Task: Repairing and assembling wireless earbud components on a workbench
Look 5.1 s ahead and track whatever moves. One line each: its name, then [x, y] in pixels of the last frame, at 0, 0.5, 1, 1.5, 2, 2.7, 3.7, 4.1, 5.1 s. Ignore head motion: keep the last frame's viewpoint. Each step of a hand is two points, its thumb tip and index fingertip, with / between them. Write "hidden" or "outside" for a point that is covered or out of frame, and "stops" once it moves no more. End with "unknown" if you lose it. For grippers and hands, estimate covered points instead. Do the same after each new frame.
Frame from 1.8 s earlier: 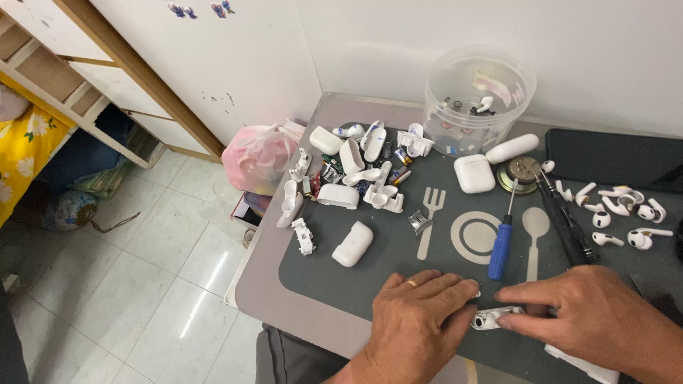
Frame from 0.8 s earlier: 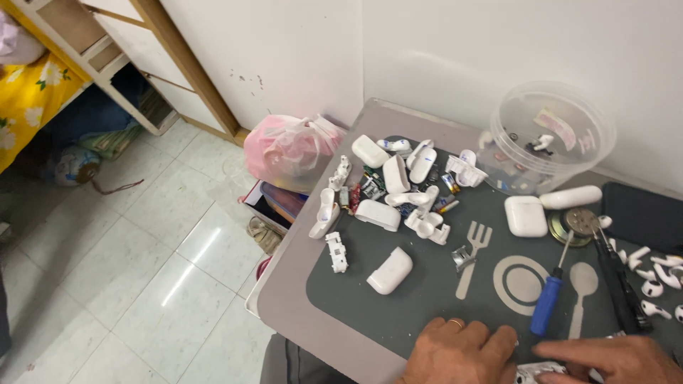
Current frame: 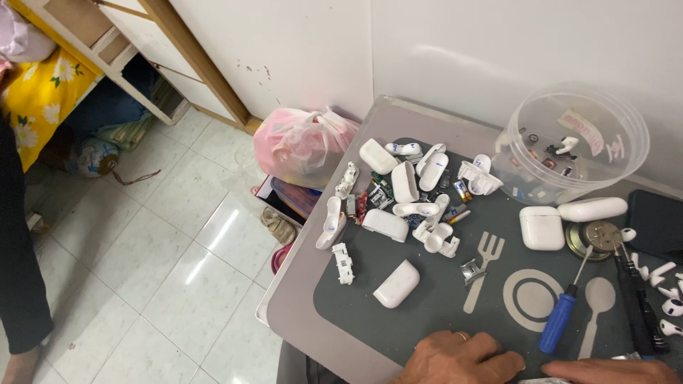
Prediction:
white oval plastic plate with magnets: [544, 381] outside outside outside [549, 381] [546, 381] [544, 382] [528, 380] [522, 375]
battery and red circuit assembly: hidden hidden [530, 376] [518, 373] [494, 371] [504, 368] [498, 367] [510, 380] [501, 380]
left hand: [518, 380]/[523, 360] outside/[535, 368] [540, 383]/[541, 368] outside/[540, 368] [515, 383]/[531, 357] [512, 371]/[532, 352] [510, 373]/[529, 354] outside/[537, 379] [426, 251]/[412, 252]
right hand: outside/[541, 366] outside/[539, 357] outside/[544, 376] outside [561, 380]/[552, 367] outside/[547, 359] outside/[546, 357] outside/[538, 370] [543, 379]/[530, 364]

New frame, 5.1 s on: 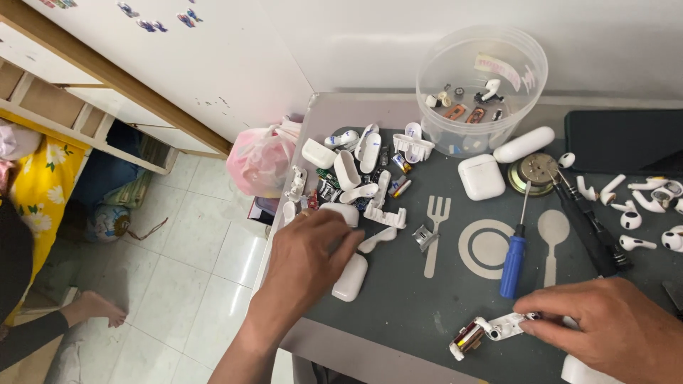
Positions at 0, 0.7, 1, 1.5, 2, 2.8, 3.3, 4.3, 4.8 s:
dark grey metal hinge piece: hidden hidden hidden [373, 150] [352, 205] [413, 252] [412, 250] [424, 205] [429, 186]
white charging case shell: [340, 213] [330, 233] [326, 243] stops
left hand: [361, 233]/[350, 237] [357, 211]/[359, 215] [383, 163]/[374, 160] [384, 163]/[378, 149] [344, 203]/[362, 196] [425, 282]/[429, 226] [398, 252]/[435, 247] [431, 203]/[434, 199] [337, 200]/[330, 214]

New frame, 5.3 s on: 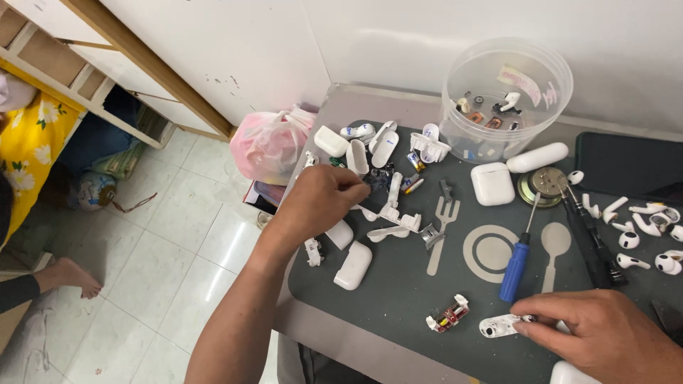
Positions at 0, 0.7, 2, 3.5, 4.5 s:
dark grey metal hinge piece: [445, 189] [445, 189] [445, 189] [445, 189] [532, 243]
silver hinge with yellow and blue marks: hidden hidden [393, 256] [543, 292] [562, 262]
small blue circuit board: [376, 181] [436, 198] stops
left hand: [361, 189]/[332, 198] [358, 192]/[345, 204] [382, 260]/[390, 246] [532, 292]/[548, 273] [523, 241]/[543, 234]
right hand: [523, 328]/[513, 318] [521, 325]/[510, 315] [519, 325]/[514, 319] [544, 307]/[553, 284] [566, 277]/[575, 256]

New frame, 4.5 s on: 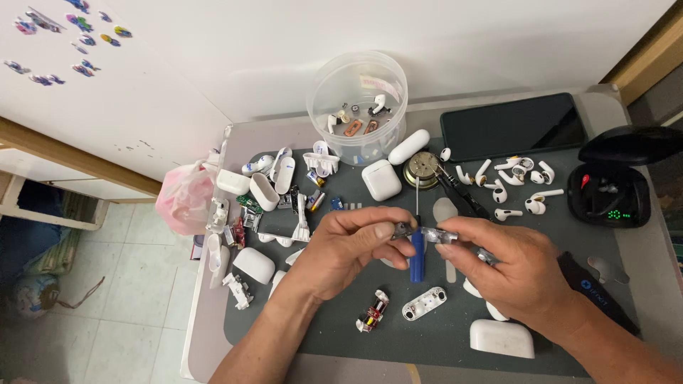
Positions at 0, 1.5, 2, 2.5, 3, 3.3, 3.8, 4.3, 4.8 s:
dark grey metal hinge piece: [402, 229] hidden hidden [362, 203] stops
silver hinge with yellow and blue marks: [438, 236] [430, 242] [430, 244] [356, 225] [366, 263] [387, 281] [405, 295] [409, 287] [413, 290]
left hand: [390, 230]/[409, 218] [369, 222]/[380, 214] [386, 231]/[390, 209] [357, 239]/[352, 220] [352, 270]/[360, 260] [370, 284]/[380, 287] [386, 288]/[396, 304] [407, 313]/[402, 279] [404, 303]/[407, 282]
right hand: [444, 248]/[445, 228] [434, 253]/[435, 233] [434, 253]/[434, 235] [465, 325]/[462, 295] outside/[494, 370] [444, 333]/[436, 305] [415, 300]/[411, 280] [418, 296]/[407, 280] [426, 290]/[409, 284]

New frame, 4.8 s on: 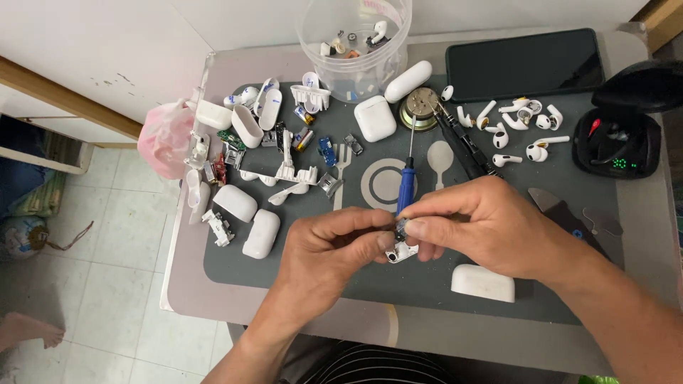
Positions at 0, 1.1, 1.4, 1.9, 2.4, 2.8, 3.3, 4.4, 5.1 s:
white oval plastic plate with magnets: [401, 252] [401, 252] [401, 252] [401, 252] [401, 252] [401, 252] [411, 246] stops
silver hinge with yellow and blue marks: [399, 228] [405, 225] [402, 230] [407, 228] [407, 236] [406, 233] [411, 253] [412, 245] [413, 247]
left hand: [388, 240]/[394, 219] [401, 234]/[401, 214] [396, 234]/[395, 213] [414, 238]/[404, 212] [406, 244]/[406, 222] [403, 237]/[405, 224] [412, 259]/[407, 249] [413, 249]/[405, 249] [408, 245]/[416, 224]
right hand: [412, 229]/[396, 224] [417, 234]/[408, 220] [412, 240]/[414, 229] [422, 221]/[414, 215] [415, 227]/[405, 221] [430, 226]/[404, 221] [431, 246]/[415, 226] [427, 248]/[440, 247] [423, 254]/[437, 247]

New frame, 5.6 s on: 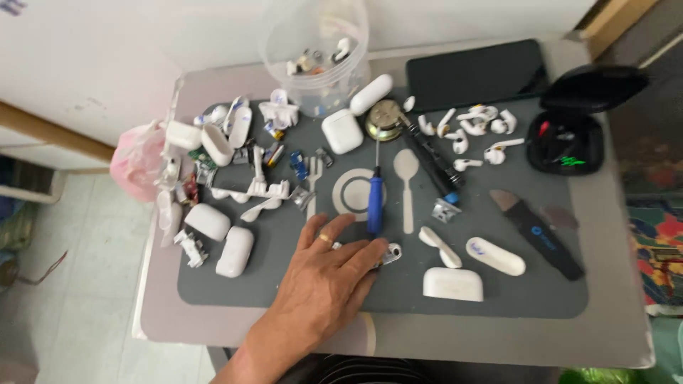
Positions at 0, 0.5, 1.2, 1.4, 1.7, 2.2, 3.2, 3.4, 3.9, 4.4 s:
white oval plastic plate with magnets: [386, 255] [356, 279] [356, 299] [349, 301] [351, 289] [352, 290] [355, 311] [355, 311] [356, 312] [349, 339]
silver hinge with yellow and blue marks: [382, 258] [359, 277] [368, 289] [364, 291] [366, 281] [366, 279] [360, 281] [359, 282] [360, 282] [359, 301]
left hand: [373, 268]/[382, 245] [350, 285]/[357, 259] [358, 287]/[354, 282] [352, 288]/[350, 283] [350, 284]/[345, 277] [354, 285]/[344, 274] [349, 279]/[347, 267] [349, 279]/[347, 267] [353, 286]/[345, 273] [350, 309]/[348, 292]

